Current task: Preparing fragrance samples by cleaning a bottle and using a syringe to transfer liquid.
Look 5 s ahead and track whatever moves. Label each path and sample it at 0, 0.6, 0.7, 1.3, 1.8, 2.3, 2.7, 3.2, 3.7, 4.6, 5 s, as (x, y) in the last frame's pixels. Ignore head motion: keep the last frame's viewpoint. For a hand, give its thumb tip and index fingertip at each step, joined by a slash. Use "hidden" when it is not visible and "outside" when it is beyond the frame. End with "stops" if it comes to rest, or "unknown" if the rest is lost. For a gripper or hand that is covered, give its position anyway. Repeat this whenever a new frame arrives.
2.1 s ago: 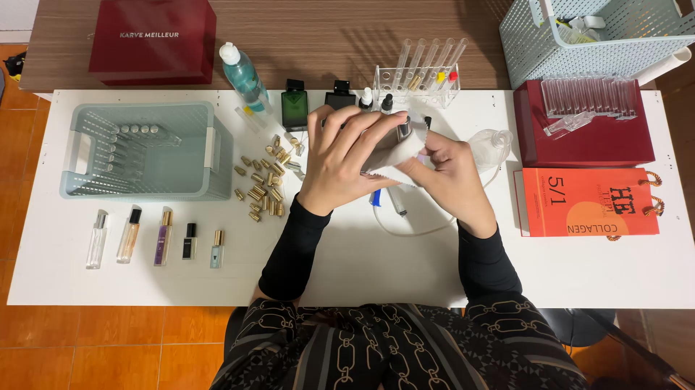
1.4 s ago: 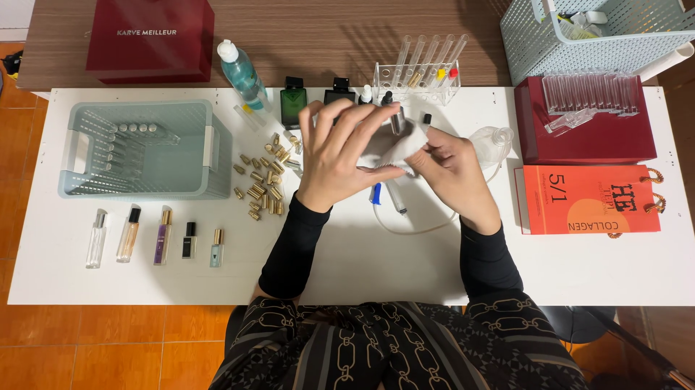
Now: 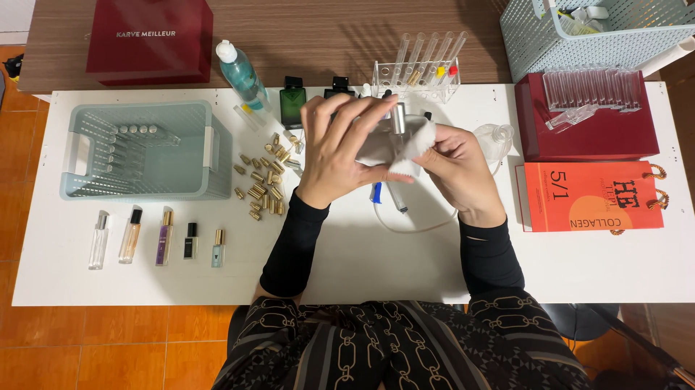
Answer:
clear glass perfume bottle with silver cap: (399, 136) (393, 135) (393, 134) (394, 138) (396, 138) (408, 149) (393, 140) (394, 143) (404, 147) (392, 141) (397, 141)
light grey cleaning cloth: (413, 145) (406, 139) (404, 146) (403, 150) (405, 144) (404, 156) (401, 149) stops
left hand: (416, 175)/(389, 98) (406, 154)/(393, 100) (404, 152)/(392, 101) (402, 168)/(396, 109) (403, 165)/(400, 110) (410, 181)/(413, 122) (405, 165)/(397, 111) (402, 174)/(401, 115) (407, 179)/(408, 120) (398, 168)/(395, 111) (401, 171)/(399, 111)
right hand: (415, 151)/(408, 146) (400, 159)/(395, 133) (399, 161)/(393, 135) (403, 154)/(397, 141) (404, 152)/(407, 131) (408, 156)/(400, 145) (397, 168)/(397, 144) (401, 168)/(399, 145) (401, 154)/(396, 142) (397, 168)/(394, 136) (402, 155)/(394, 134)

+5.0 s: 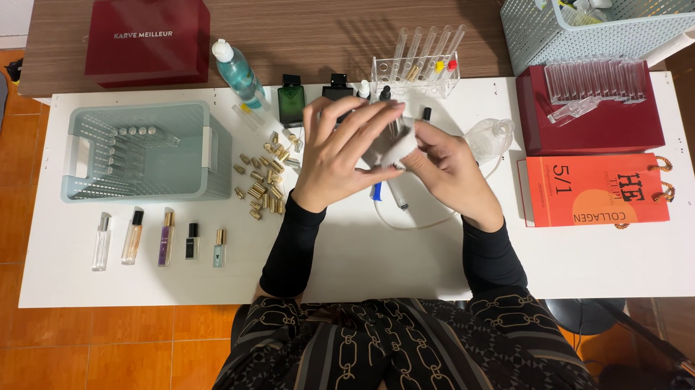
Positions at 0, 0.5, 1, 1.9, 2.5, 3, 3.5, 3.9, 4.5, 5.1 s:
left hand: (401, 168)/(396, 108) (406, 170)/(393, 113) (401, 166)/(387, 105) (399, 166)/(389, 106) (394, 167)/(390, 110) (402, 174)/(398, 111) (398, 162)/(395, 106) (401, 154)/(395, 109) (398, 174)/(398, 120) (399, 162)/(391, 110)

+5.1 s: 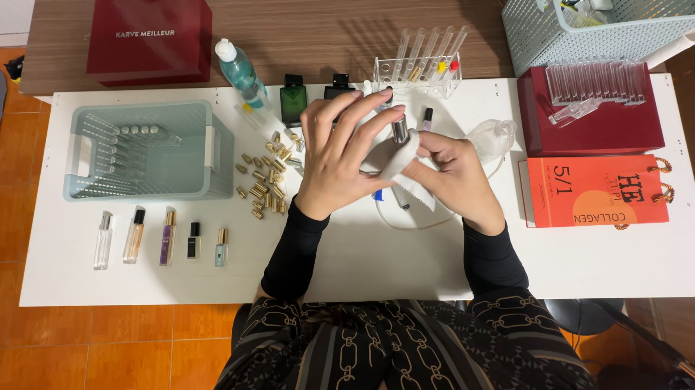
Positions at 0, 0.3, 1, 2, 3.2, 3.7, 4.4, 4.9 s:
left hand: (403, 163)/(396, 111) (401, 160)/(394, 110) (401, 158)/(399, 110) (401, 179)/(404, 113) (404, 163)/(401, 109) (401, 167)/(394, 104) (400, 181)/(398, 121) (403, 180)/(399, 122)

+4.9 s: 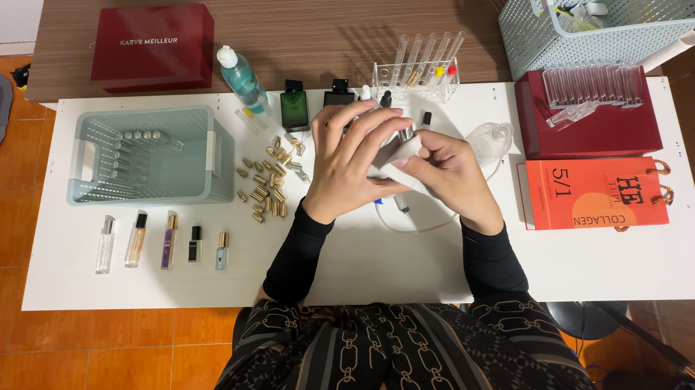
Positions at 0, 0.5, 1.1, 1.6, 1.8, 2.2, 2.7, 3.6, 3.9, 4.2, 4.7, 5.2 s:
clear glass perfume bottle with silver cap: (404, 147) (424, 176) (414, 150) (417, 169) (418, 179) (416, 188) (419, 173) (422, 182) (414, 174) (435, 211) (424, 177) (423, 171)
light grey cleaning cloth: (401, 163) (402, 176) (428, 128) (420, 161) (438, 167) (445, 137) (431, 148) (433, 166) (421, 156) (437, 188) (429, 154) (429, 149)
left hand: (408, 182)/(403, 125) (431, 214)/(423, 141) (414, 183)/(408, 123) (426, 192)/(418, 143) (429, 207)/(420, 151) (430, 214)/(416, 159) (423, 195)/(412, 148) (424, 205)/(427, 157) (420, 191)/(419, 143) (437, 250)/(439, 172) (441, 200)/(420, 144) (429, 198)/(425, 138)
right hand: (400, 164)/(400, 157) (429, 158)/(411, 147) (443, 141)/(431, 115) (429, 157)/(420, 143) (441, 164)/(435, 161) (448, 150)/(463, 148) (432, 160)/(448, 123) (425, 170)/(414, 134) (422, 159)/(415, 142) (446, 176)/(419, 152) (434, 154)/(423, 151) (436, 148)/(423, 145)

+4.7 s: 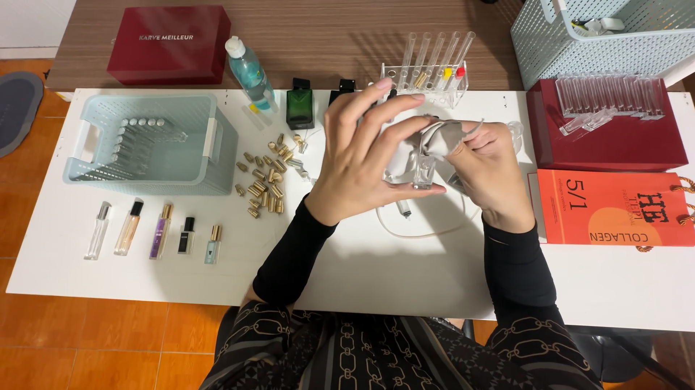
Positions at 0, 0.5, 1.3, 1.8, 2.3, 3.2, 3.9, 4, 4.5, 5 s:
light grey cleaning cloth: (433, 141) (434, 136) (425, 145) (420, 150) (420, 152) (429, 144) (422, 143) (422, 148) (422, 151) (410, 159)
left hand: (445, 186)/(422, 120) (432, 185)/(428, 115) (437, 191)/(426, 117) (434, 194)/(424, 125) (432, 189)/(423, 124) (425, 187)/(421, 129) (431, 186)/(416, 122) (429, 191)/(417, 121) (425, 193)/(424, 128) (420, 193)/(420, 129)
right hand: (438, 140)/(428, 138) (441, 134)/(428, 132) (433, 151)/(421, 137) (431, 154)/(415, 149) (433, 158)/(419, 157) (436, 142)/(422, 139) (430, 141)/(421, 148) (429, 148)/(417, 143) (422, 157)/(410, 155) (413, 171)/(404, 165)

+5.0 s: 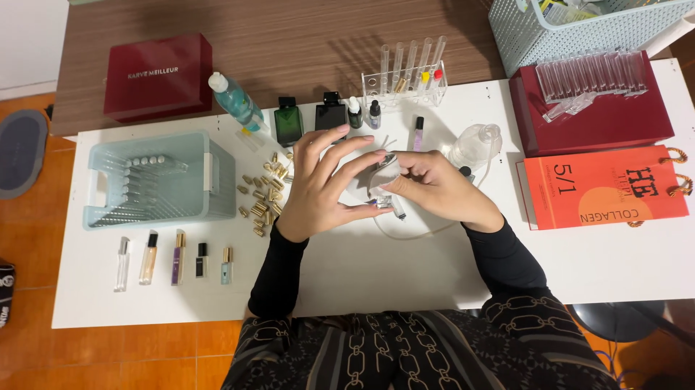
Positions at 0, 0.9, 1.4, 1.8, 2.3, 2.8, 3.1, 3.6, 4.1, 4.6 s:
clear glass perfume bottle with silver cap: (384, 185) (388, 183) (388, 191) (390, 189) (388, 190) (388, 188) (389, 188) (390, 189) (389, 185) (364, 151)
light grey cleaning cloth: (381, 174) (391, 166) (392, 178) (388, 179) (391, 176) (400, 171) (401, 161) (394, 173) (394, 172) (379, 156)
left hand: (391, 208)/(381, 154) (391, 213)/(378, 151) (388, 219)/(383, 163) (392, 216)/(384, 158) (397, 222)/(382, 156) (398, 226)/(384, 153) (401, 221)/(378, 155) (395, 216)/(382, 154) (399, 213)/(387, 151) (376, 172)/(351, 122)
right hand: (385, 187)/(377, 180) (394, 169)/(384, 166) (392, 182)/(382, 172) (391, 183)/(376, 171) (392, 180)/(378, 170) (401, 174)/(389, 170) (404, 164)/(391, 163) (396, 178)/(383, 171) (393, 176)/(377, 166) (382, 171)/(372, 162)

